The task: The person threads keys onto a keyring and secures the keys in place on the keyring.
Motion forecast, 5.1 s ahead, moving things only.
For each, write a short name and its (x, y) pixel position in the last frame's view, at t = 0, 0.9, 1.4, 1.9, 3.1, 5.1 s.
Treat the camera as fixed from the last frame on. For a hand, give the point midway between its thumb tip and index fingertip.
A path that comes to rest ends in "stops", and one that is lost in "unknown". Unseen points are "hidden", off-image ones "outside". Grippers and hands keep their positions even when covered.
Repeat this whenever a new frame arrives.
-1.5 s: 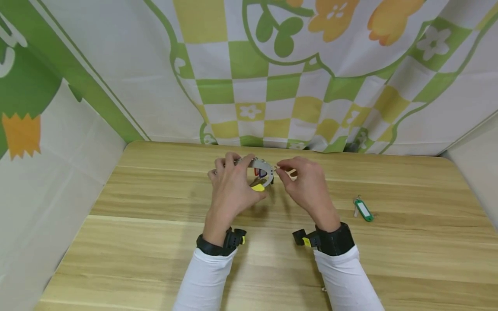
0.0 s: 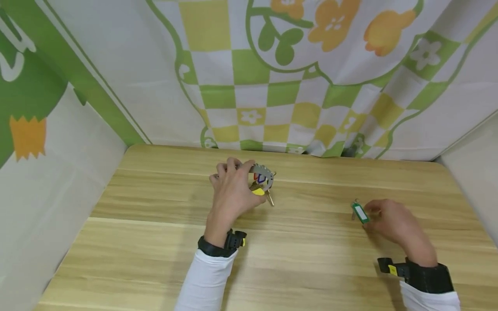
key with green tag: (360, 212) (353, 205) (339, 199) (309, 195) (285, 193) (281, 197)
right hand: (353, 216) (354, 201) (336, 183) (304, 178) (279, 179) (276, 183)

